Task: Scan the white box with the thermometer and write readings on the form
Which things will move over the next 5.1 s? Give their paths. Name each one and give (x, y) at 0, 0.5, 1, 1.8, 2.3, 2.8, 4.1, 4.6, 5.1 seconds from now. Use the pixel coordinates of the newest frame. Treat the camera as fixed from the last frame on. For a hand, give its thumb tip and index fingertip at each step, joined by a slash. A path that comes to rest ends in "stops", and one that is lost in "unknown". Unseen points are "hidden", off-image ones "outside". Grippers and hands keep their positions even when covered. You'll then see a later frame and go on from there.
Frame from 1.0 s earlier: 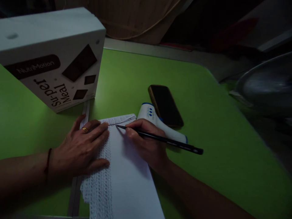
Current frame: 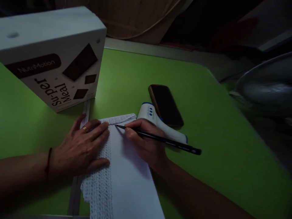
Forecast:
white Super Meal box: (57, 61) (57, 61) (57, 61) (57, 61) (57, 61) (57, 61) (57, 61) (57, 61) (85, 81)
white and blue infrared thermometer: (158, 123) (158, 123) (158, 123) (158, 123) (158, 123) (158, 123) (143, 124) (141, 124) (138, 125)
black pen: (159, 139) (159, 139) (177, 149) (134, 169) stops
left hand: (110, 159)/(109, 134) (110, 159)/(109, 134) (110, 159)/(108, 133) (108, 157)/(108, 132) (109, 158)/(108, 131) (106, 155)/(107, 131) (104, 151)/(106, 131) (73, 104)/(44, 66) unknown
right hand: (127, 128)/(126, 130) (127, 128)/(126, 131) (135, 127)/(131, 129) unknown

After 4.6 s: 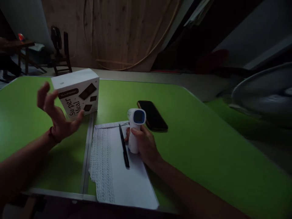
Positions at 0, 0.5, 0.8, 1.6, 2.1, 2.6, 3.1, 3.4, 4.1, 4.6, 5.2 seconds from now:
white Super Meal box: (78, 93) (92, 101) (101, 106) (106, 113) stops
white and blue infrared thermometer: (135, 128) (133, 130) (135, 128) (132, 122) (128, 125) stops
right hand: (129, 128)/(130, 130) (129, 129)/(130, 131) (131, 126)/(131, 128) (128, 118)/(119, 116) (123, 125)/(121, 122) (122, 126)/(119, 125) (123, 126)/(119, 125) (123, 126)/(119, 123) (123, 127)/(119, 121) stops

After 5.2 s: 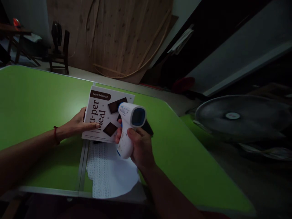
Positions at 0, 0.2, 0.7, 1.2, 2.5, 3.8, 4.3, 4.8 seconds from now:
white Super Meal box: (107, 115) (107, 114) (108, 116) hidden (97, 94) stops
white and blue infrared thermometer: (128, 128) (128, 128) (125, 129) (130, 146) (140, 140) stops
black pen: hidden hidden hidden hidden (108, 144) hidden (133, 134) (133, 135)
right hand: (124, 128)/(119, 123) (124, 128)/(118, 125) (118, 135)/(116, 131) (137, 168)/(125, 148) (118, 143)/(113, 144) unknown

